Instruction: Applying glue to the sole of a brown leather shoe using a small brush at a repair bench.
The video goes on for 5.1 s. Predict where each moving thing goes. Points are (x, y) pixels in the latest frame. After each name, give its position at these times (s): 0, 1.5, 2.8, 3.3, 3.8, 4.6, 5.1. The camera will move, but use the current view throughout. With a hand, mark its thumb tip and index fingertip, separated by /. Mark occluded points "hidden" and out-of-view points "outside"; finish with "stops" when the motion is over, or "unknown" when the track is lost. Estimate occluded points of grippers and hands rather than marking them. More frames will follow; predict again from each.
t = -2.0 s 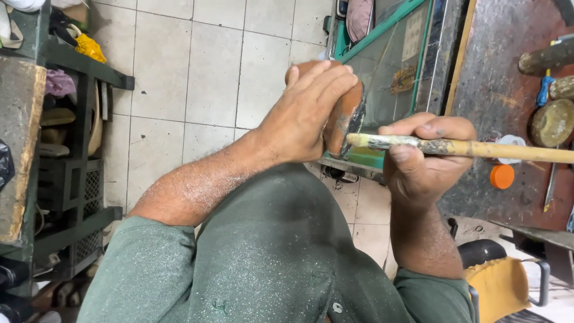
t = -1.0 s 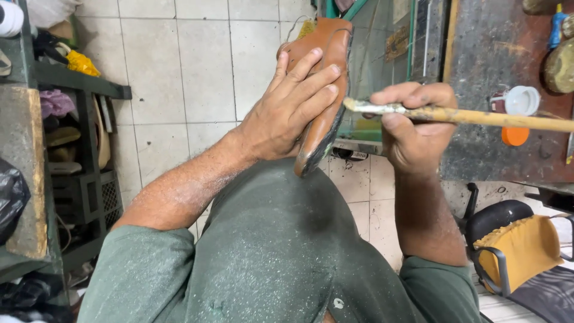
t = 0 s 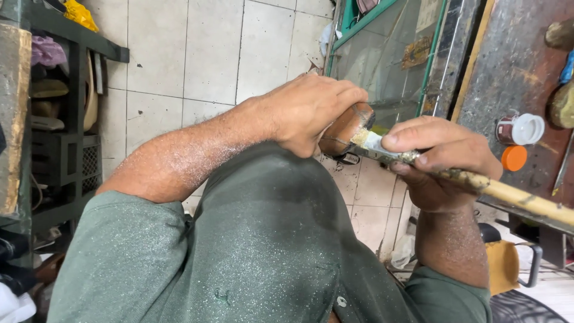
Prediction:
brown leather shoe: (345, 127) (354, 95) (338, 94) (343, 102) (333, 97) (294, 49) (323, 107)
long wooden-handled glue brush: (480, 184) (521, 143) (469, 154) (487, 121) (432, 160) outside outside
left hand: (314, 153)/(361, 102) (338, 156)/(342, 86) (335, 115)/(337, 87) (331, 123)/(330, 107) (328, 142)/(343, 91) (275, 81)/(307, 51) (315, 53)/(336, 62)
right hand: (392, 164)/(419, 165) (429, 106)/(465, 105) (392, 113)/(394, 115) (413, 95)/(432, 94) (360, 154)/(383, 146) (532, 139)/(542, 140) (547, 137)/(550, 133)

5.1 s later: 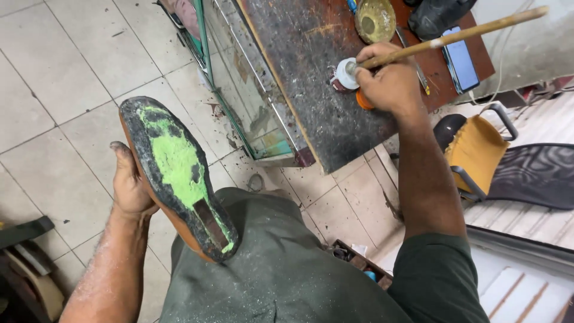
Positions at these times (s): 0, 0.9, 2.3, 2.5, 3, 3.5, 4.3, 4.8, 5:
brown leather shoe: (177, 178) (217, 165) (120, 229) (127, 226) (134, 231) (136, 233) (136, 240) (147, 224) (146, 224)
long wooden-handled glue brush: (444, 40) (411, 61) (214, 201) (186, 170) (205, 182) (199, 175) (160, 142) (187, 176) (187, 176)
left hand: (119, 150)/(158, 133) (181, 126)/(213, 127) (51, 193)/(125, 195) (59, 189)/(131, 193) (70, 191)/(136, 200) (74, 195)/(144, 193) (63, 214)/(147, 166) (64, 199)/(147, 152) (66, 197)/(139, 147)
right hand: (362, 68)/(361, 64) (427, 49)/(411, 57) (163, 221)/(168, 219) (154, 197)/(162, 193) (166, 207)/(172, 207) (160, 199)/(169, 196) (132, 174)/(141, 163) (159, 208)/(169, 207) (157, 209)/(166, 205)

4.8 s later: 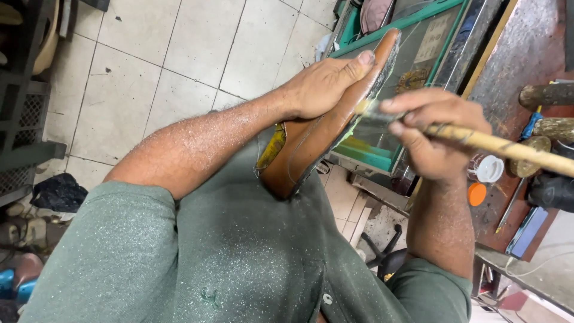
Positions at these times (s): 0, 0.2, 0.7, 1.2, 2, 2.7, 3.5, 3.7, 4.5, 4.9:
brown leather shoe: (330, 121) (326, 120) (323, 117) (320, 119) (319, 116) (306, 99) (297, 88) (291, 88) (307, 96) (336, 168)
long wooden-handled glue brush: (475, 139) (473, 139) (456, 151) (464, 152) (529, 62) (480, 86) (492, 17) (452, 10) outside (572, 201)
left hand: (368, 55)/(377, 76) (363, 54)/(375, 67) (354, 49)/(363, 75) (353, 47)/(341, 95) (343, 50)/(330, 92) (301, 31)/(332, 62) (296, 18)/(331, 49) (301, 15)/(328, 56) (320, 30)/(339, 62) (351, 112)/(360, 141)
right hand: (392, 129)/(399, 136) (388, 127)/(396, 132) (376, 138)/(376, 144) (375, 125)/(379, 136) (429, 39)/(447, 40) (373, 72)/(378, 88) (388, 5)/(399, 11) (369, 1)/(383, 5) (538, 193)/(547, 191) (507, 174)/(512, 174)

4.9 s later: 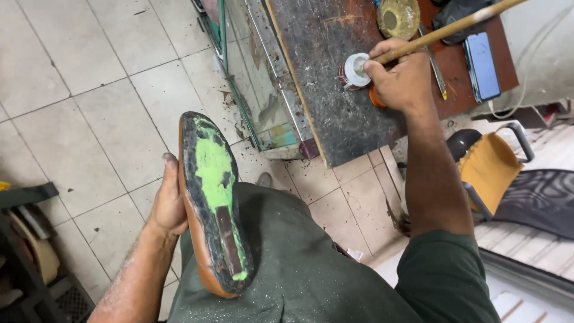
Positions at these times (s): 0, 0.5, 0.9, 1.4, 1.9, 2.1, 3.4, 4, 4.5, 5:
brown leather shoe: (213, 204) (233, 197) (216, 198) (171, 216) (175, 218) (176, 219) (197, 218) (199, 219) (191, 230) (181, 238)
long wooden-handled glue brush: (441, 33) (455, 41) (364, 94) (210, 109) (196, 169) (235, 193) (207, 206) (227, 206) (230, 209) (223, 185)
left hand: (167, 159)/(219, 160) (188, 161)/(228, 164) (170, 154)/(228, 149) (106, 181)/(186, 161) (101, 192)/(157, 150) (99, 196)/(153, 153) (124, 198)/(158, 163) (126, 198)/(165, 161) (118, 211)/(181, 168) (113, 206)/(188, 188)
right hand: (370, 61)/(374, 58) (405, 42)/(406, 50) (378, 106)/(370, 96) (176, 142)/(183, 131) (172, 196)/(178, 187) (207, 237)/(209, 230) (202, 244)/(206, 239) (214, 246)/(217, 235) (215, 246)/(227, 237) (197, 217)/(207, 206)

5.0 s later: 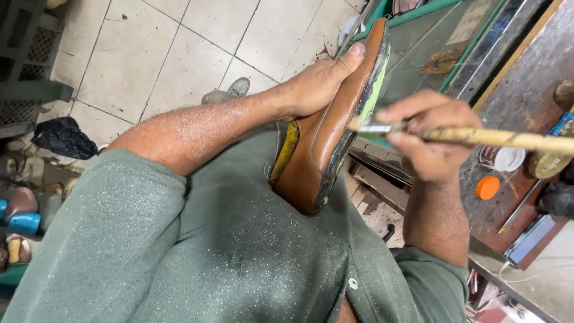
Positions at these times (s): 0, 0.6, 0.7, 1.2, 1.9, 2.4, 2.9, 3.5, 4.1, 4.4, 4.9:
brown leather shoe: (332, 124) (344, 118) (347, 116) (358, 106) (364, 77) (379, 50) (483, 88) (560, 68) (531, 87) (522, 95) (517, 97)
long wooden-handled glue brush: (475, 136) (537, 83) (569, 56) outside (532, 83) (568, 230) outside outside outside (573, 186) outside
left hand: (359, 48)/(373, 98) (389, 42)/(393, 49) (397, 40)/(397, 46) (417, 29)/(409, 39) outside/(408, 51) (353, 38)/(413, 38) (506, 50)/(517, 62) (501, 83)/(548, 31) (468, 106)/(526, 47) (460, 106)/(514, 71) (458, 102)/(507, 76)
right hand: (393, 129)/(417, 132) (450, 71)/(482, 79) (473, 44)/(505, 47) (517, 17)/(544, 19) (426, 80)/(435, 93) (496, 162)/(507, 165) (538, 191)/(542, 184) (548, 187)/(561, 193) outside (524, 128)/(540, 136) (552, 123)/(560, 136)

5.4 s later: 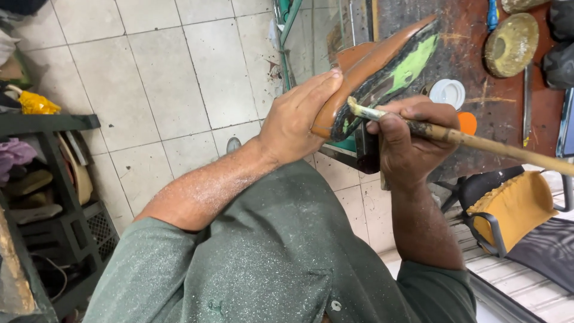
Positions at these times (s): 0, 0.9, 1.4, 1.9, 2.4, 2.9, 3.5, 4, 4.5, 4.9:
brown leather shoe: (372, 79) (375, 80) (373, 84) (371, 83) (367, 86) (372, 77) (376, 70) (376, 66) (363, 51) (354, 45)
long wooden-handled glue brush: (466, 141) (491, 117) (549, 86) (569, 62) (558, 67) (460, 142) (473, 152) (490, 129) outside outside
left hand: (338, 110)/(341, 79) (335, 107)/(336, 81) (326, 109)/(331, 87) (327, 110)/(329, 87) (326, 111)/(326, 86) (332, 110)/(333, 83) (338, 110)/(342, 63) (348, 112)/(337, 52) (341, 103)/(316, 32) (336, 87)/(316, 13)
right hand: (388, 112)/(411, 115) (407, 86)/(427, 93) (462, 43)/(482, 46) (473, 35)/(495, 32) (455, 46)/(475, 43) (359, 126)/(380, 120) (361, 132)/(382, 132) (388, 85)/(410, 93) (510, 102)/(519, 103) (474, 94)/(482, 92)

